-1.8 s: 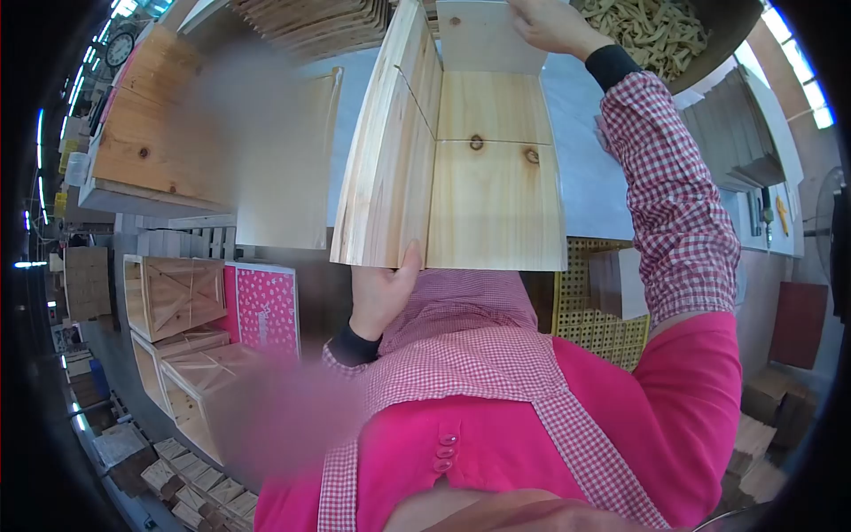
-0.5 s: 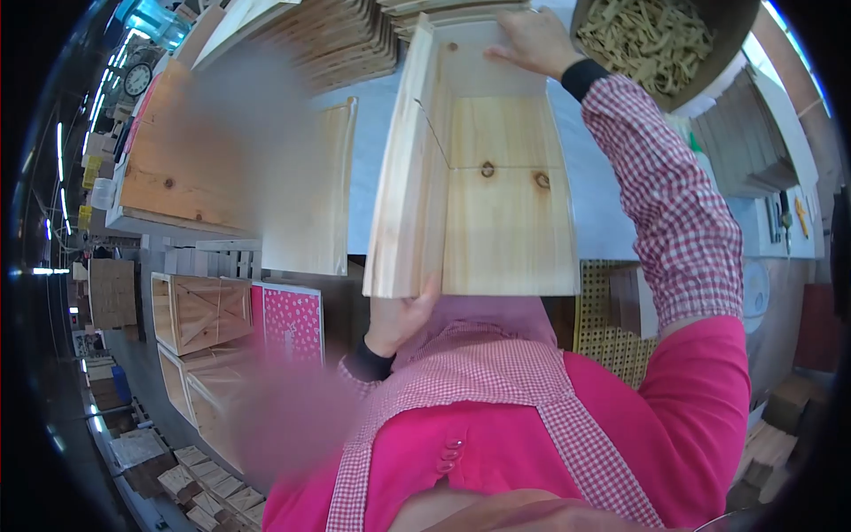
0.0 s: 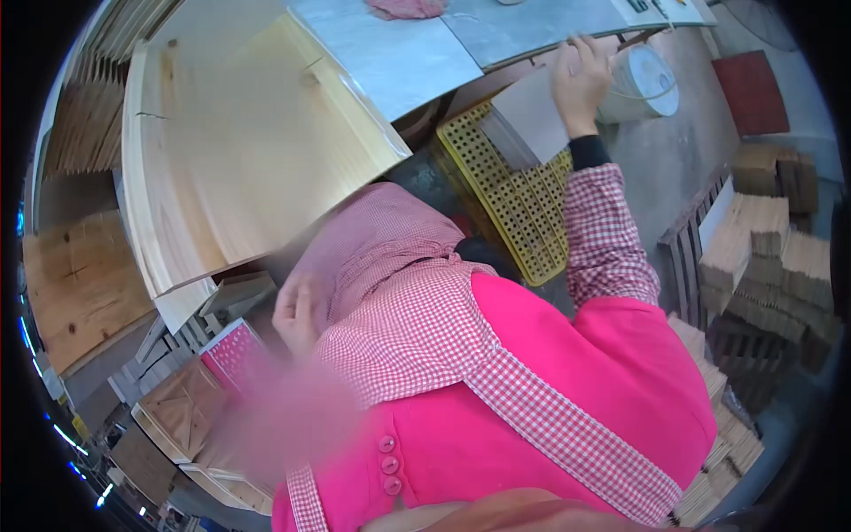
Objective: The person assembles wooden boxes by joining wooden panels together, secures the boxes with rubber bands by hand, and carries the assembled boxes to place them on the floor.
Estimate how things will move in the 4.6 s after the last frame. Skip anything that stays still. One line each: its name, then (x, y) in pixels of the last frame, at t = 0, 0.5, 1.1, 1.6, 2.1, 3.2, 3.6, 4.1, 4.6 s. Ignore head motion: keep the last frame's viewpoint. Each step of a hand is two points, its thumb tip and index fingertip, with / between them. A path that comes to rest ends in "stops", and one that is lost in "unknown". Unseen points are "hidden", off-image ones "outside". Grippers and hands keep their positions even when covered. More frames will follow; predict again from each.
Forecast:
wooden box assembly: (239, 153) (239, 153) (239, 153) (239, 153) (239, 153) (248, 139) (242, 140) (231, 125) (234, 128)
thin square plywood divider: hidden outside outside (422, 78) (327, 33) (234, 67) stops
left hand: (304, 288)/(298, 273) (456, 220)/(460, 207) (479, 182)/(491, 165) (384, 142)/(399, 104) (394, 268)/(404, 262) (243, 223)/(253, 259) (240, 225)/(251, 266) (233, 237)/(223, 223) (236, 236)/(219, 216)
right hand: (560, 47)/(569, 37) (566, 95)/(584, 78) outside (518, 118)/(490, 54) (297, 34)/outside (202, 56)/(195, 42) (187, 63)/(181, 50) (203, 67)/(200, 44) (195, 72)/(194, 50)

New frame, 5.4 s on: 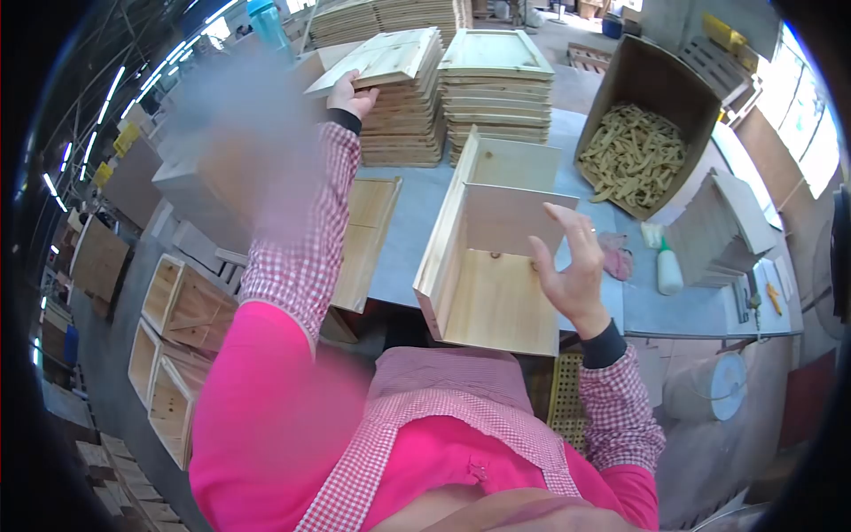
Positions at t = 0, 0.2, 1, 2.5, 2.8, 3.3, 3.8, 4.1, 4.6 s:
wooden box assembly: (492, 253) (492, 253) (492, 253) (514, 242) (518, 247) (520, 257) (512, 247) (505, 246) (502, 242)
cross-braced wooden side panel: (376, 60) (404, 43) (648, 275) (586, 244) (587, 251) (586, 256) (583, 254) (579, 250) (569, 251)
left hand: (350, 73)/(360, 77) (370, 82)/(383, 75) (449, 109)/(453, 108) (484, 136)/(482, 137) (500, 169)/(499, 162) (503, 188)/(498, 189) (452, 162)/(465, 168) (450, 197)/(460, 204) (443, 201)/(446, 198)
right hand: (537, 242)/(553, 207) (497, 217)/(521, 178) (647, 341)/(666, 324) (574, 337)/(593, 285) (621, 268)/(618, 245) (596, 203)/(574, 221) (587, 214)/(566, 214) (574, 232)/(562, 232) (566, 226)/(563, 225)

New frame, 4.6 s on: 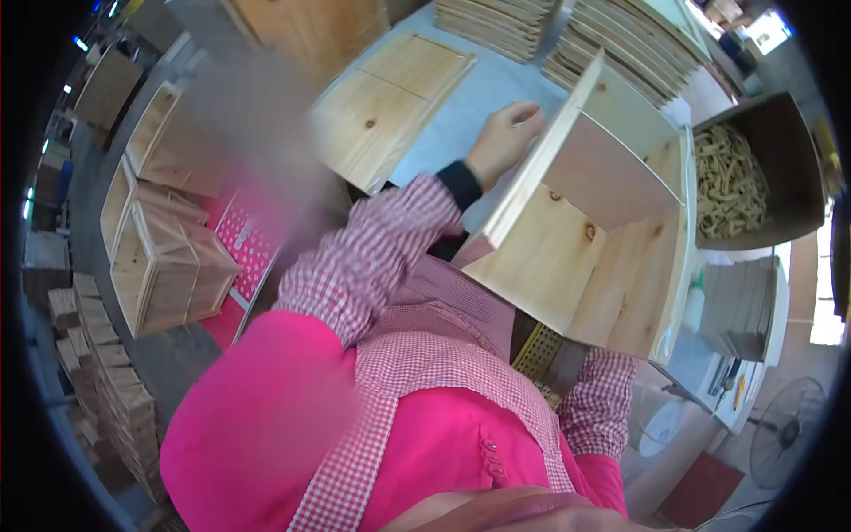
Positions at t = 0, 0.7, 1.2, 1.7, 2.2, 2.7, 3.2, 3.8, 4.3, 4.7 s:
wooden box assembly: (592, 219) (524, 343) (524, 343) (524, 343) (530, 310) (574, 309) (606, 322) (595, 213) (559, 192) (559, 189)
thin square plywood divider: (608, 176) (602, 192) (602, 192) hidden hidden hidden hidden hidden hidden hidden
cross-braced wooden side panel: (645, 266) (631, 291) (631, 291) (631, 291) (600, 331) (589, 340) (610, 347) hidden hidden hidden
framed wooden panel with knot: (383, 109) (358, 93) (480, 42) (682, 232) (617, 215) (619, 232) (643, 270) (600, 206) (566, 188) (569, 180)
left hand: (540, 120)/(542, 115) (328, 109)/(341, 104) (346, 198)/(346, 128) (579, 388)/(638, 390) (485, 256)/(507, 198) (484, 243)/(510, 216) (471, 237)/(501, 214) (448, 230)/(468, 177) (373, 206)/(392, 165) (370, 187)/(378, 156)
right hand: (644, 215)/(639, 206) (680, 382)/(680, 362) (526, 505)/outside (661, 369)/(679, 342) (644, 334)/(639, 288) (628, 316)/(628, 287) (637, 372)/(676, 358) (657, 363)/(679, 334) (707, 166)/(710, 167) (748, 173)/(746, 176)

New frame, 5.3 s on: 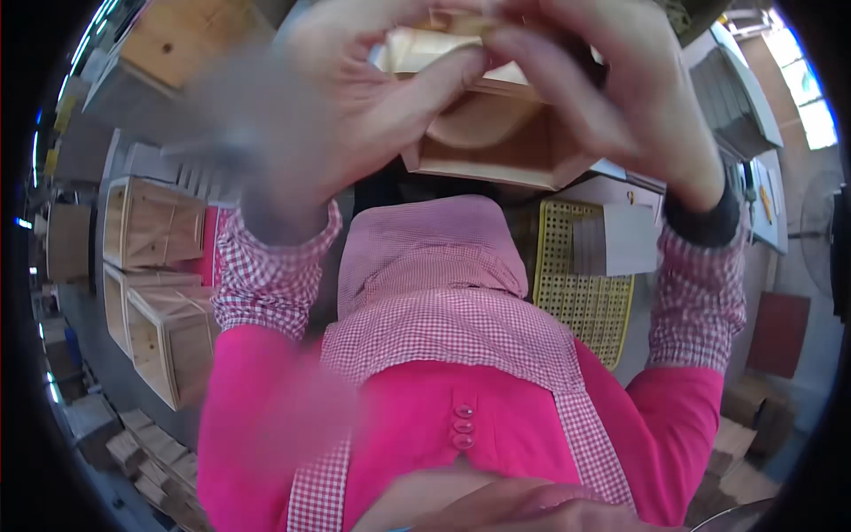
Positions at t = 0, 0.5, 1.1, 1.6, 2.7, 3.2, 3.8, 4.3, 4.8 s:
wooden box assembly: (485, 113) (485, 113) (502, 123) (515, 49) (499, 37) (515, 45) (513, 57) stops
framed wooden panel with knot: (445, 56) (445, 56) (501, 30) (522, 22) (492, 5) (521, 25) (523, 40) (515, 18) (515, 18)
tan rubber band: (485, 33) (484, 34) (365, 103) (514, 68) (464, 22) outside (519, 2) stops
tan rubber band: hidden hidden hidden hidden hidden hidden (584, 56) (615, 20) (467, 267)
left hand: (528, 34)/outside (321, 111)/(294, 109) (378, 158)/(385, 142) (522, 139)/(559, 122) (424, 88)/(410, 39) (394, 91)/(404, 59) (364, 91)/(372, 58) (508, 154)/outside (436, 271)/(436, 251)
right hand: (522, 38)/(526, 28) (681, 130)/(692, 143) (586, 176)/(587, 172) (609, 127)/(612, 113) (539, 25)/(538, 3) outside (597, 61)/(595, 58) (645, 26)/(639, 15) (513, 278)/(504, 278)

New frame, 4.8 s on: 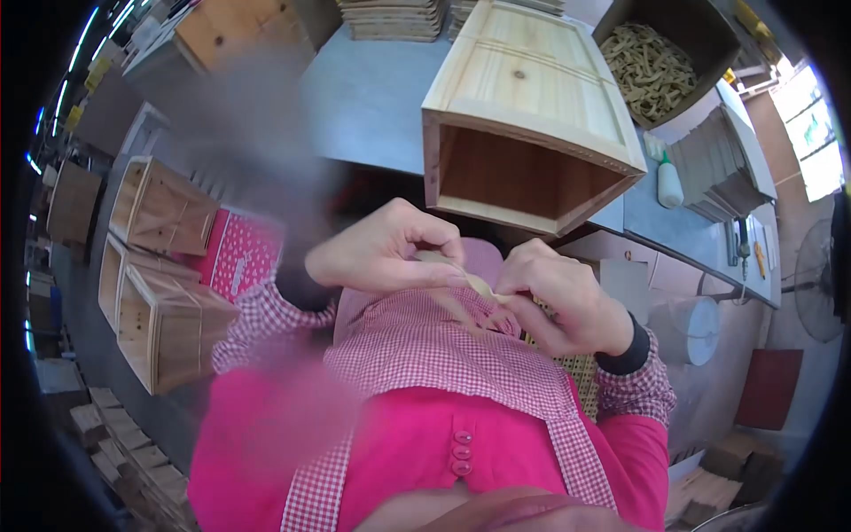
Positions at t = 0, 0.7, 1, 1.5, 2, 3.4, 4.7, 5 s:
wooden box assembly: (532, 120) (532, 120) (532, 120) (512, 165) (522, 132) (493, 76) (461, 80) (469, 70)
tan rubber band: (543, 56) hidden hidden hidden hidden (497, 80) (467, 111) (471, 110)
tan rubber band: (479, 286) (467, 216) (393, 145) (394, 141) (522, 110) (481, 142) (457, 156) (463, 155)
pink rag: hidden hidden hidden hidden hidden hidden (580, 148) (562, 178)
left hand: (449, 288)/(451, 271) (383, 210)/(405, 192) (387, 211)/(412, 192) (388, 212)/(418, 194) (392, 215)/(418, 198) outside/(398, 16) (385, 35)/(383, 56) (402, 44)/(390, 48)
right hand: (519, 298)/(512, 295) (585, 238)/(587, 238) (579, 235)/(582, 234) (576, 230)/(577, 222) (584, 246)/(586, 238) (573, 46)/(600, 35) (574, 153)/(575, 149) (562, 197)/(560, 193)

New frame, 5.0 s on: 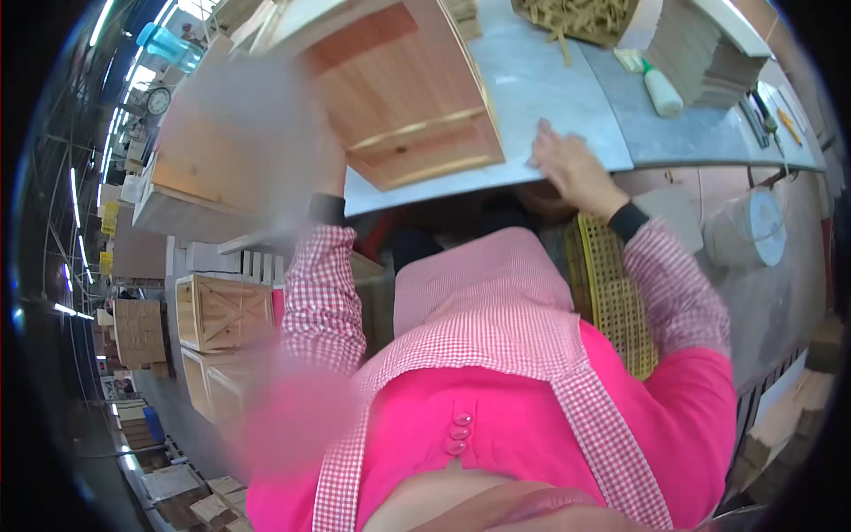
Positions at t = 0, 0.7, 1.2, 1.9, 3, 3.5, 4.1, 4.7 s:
wooden box assembly: (399, 93) (490, 110) (486, 97) (428, 155) (375, 119) (368, 55) (406, 54) (405, 44)
tan rubber band: (419, 128) (511, 176) (464, 157) (431, 162) (399, 144) hidden hidden hidden
tan rubber band: (439, 169) (534, 215) (517, 185) (449, 222) (389, 213) hidden hidden hidden
pink rag: (543, 144) (609, 134) (624, 144) (624, 144) (624, 144) hidden hidden hidden
left hand: (319, 113)/(319, 115) outside (504, 23)/outside (474, 15)/outside (304, 87)/(309, 90) (306, 84)/(298, 75) (320, 12)/(336, 11) (320, 5)/(339, 7)
right hand: (545, 166)/(543, 162) (604, 151)/(604, 148) (508, 85)/(508, 98) (500, 40)/(503, 43) outside outside outside outside

